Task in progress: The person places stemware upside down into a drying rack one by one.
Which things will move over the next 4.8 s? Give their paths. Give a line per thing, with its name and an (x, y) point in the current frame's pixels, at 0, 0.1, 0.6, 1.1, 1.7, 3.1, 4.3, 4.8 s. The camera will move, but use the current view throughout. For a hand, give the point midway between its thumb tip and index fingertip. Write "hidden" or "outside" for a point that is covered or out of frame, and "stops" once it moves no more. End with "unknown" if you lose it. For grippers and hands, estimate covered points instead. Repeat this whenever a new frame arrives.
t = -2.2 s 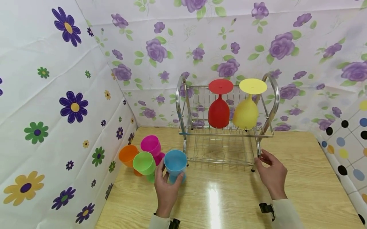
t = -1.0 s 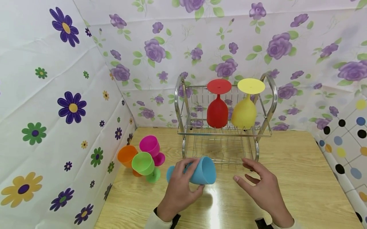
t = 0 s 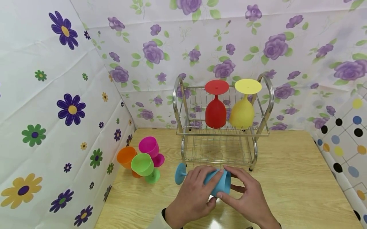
blue plastic goblet: (213, 181) (213, 180) (215, 176) (214, 173) (214, 172) (212, 170) (189, 132) (188, 117)
left hand: (216, 182) (217, 182) (211, 175) (200, 172) (202, 167) (203, 165) (183, 129) (183, 114)
right hand: (217, 176) (218, 176) (223, 173) (225, 171) (229, 171) (229, 171) (247, 153) (251, 151)

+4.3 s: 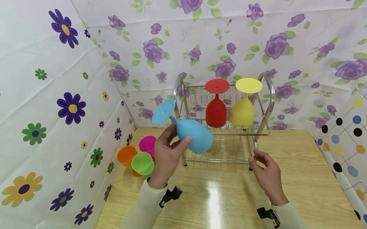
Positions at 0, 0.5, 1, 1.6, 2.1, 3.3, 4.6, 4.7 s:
blue plastic goblet: (189, 132) (189, 116) (191, 109) (194, 106) (195, 106) (196, 109) stops
left hand: (183, 129) (184, 113) (188, 104) (190, 101) (191, 102) (193, 104) (156, 134) (152, 139)

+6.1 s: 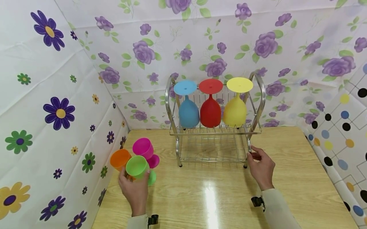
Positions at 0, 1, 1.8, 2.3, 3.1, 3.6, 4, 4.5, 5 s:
green plastic goblet: (139, 169) (140, 170) (141, 167) (154, 166) (191, 171) (206, 180) (210, 181) stops
left hand: (137, 166) (138, 169) (140, 166) (152, 165) (188, 171) (205, 178) (213, 180) stops
right hand: (246, 148) (246, 148) (245, 150) (241, 154) (229, 168) (219, 179) stops

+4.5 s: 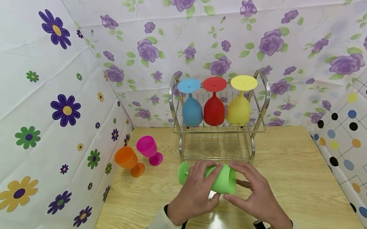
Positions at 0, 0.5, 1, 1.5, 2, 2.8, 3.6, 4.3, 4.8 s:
green plastic goblet: (216, 178) (216, 177) (214, 172) (214, 168) (213, 168) (212, 168) (212, 167) (210, 162) (216, 160)
left hand: (218, 178) (218, 177) (204, 168) (198, 169) (202, 165) (203, 164) (204, 163) (206, 157) (216, 156)
right hand: (223, 177) (223, 177) (226, 174) (228, 171) (228, 171) (227, 171) (236, 165) (244, 155) (248, 151)

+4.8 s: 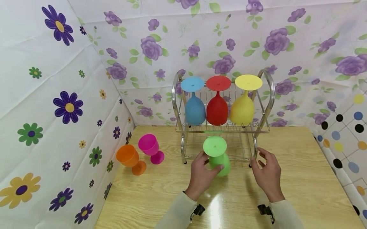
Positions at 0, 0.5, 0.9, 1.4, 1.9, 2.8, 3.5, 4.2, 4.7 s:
green plastic goblet: (218, 160) (224, 158) (228, 155) (232, 151) (235, 147) (238, 145) stops
left hand: (218, 156) (224, 155) (227, 151) (231, 147) (232, 143) (236, 142) (237, 143) (233, 144) (220, 146)

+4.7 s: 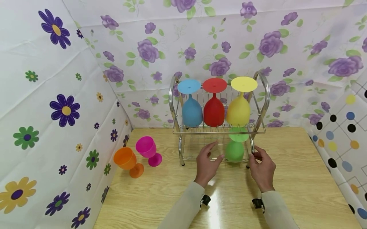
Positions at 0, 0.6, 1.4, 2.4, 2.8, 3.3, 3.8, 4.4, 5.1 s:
orange plastic goblet: (128, 161) (128, 161) (128, 161) (128, 160) (127, 160) (126, 161) (131, 163) (164, 166) (199, 180)
left hand: (217, 147) (191, 151) (144, 163) (127, 161) (126, 159) (125, 160) (131, 162) (162, 165) (196, 179)
right hand: (249, 149) (249, 149) (249, 150) (248, 149) (248, 149) (249, 149) (248, 150) (244, 158) (226, 177)

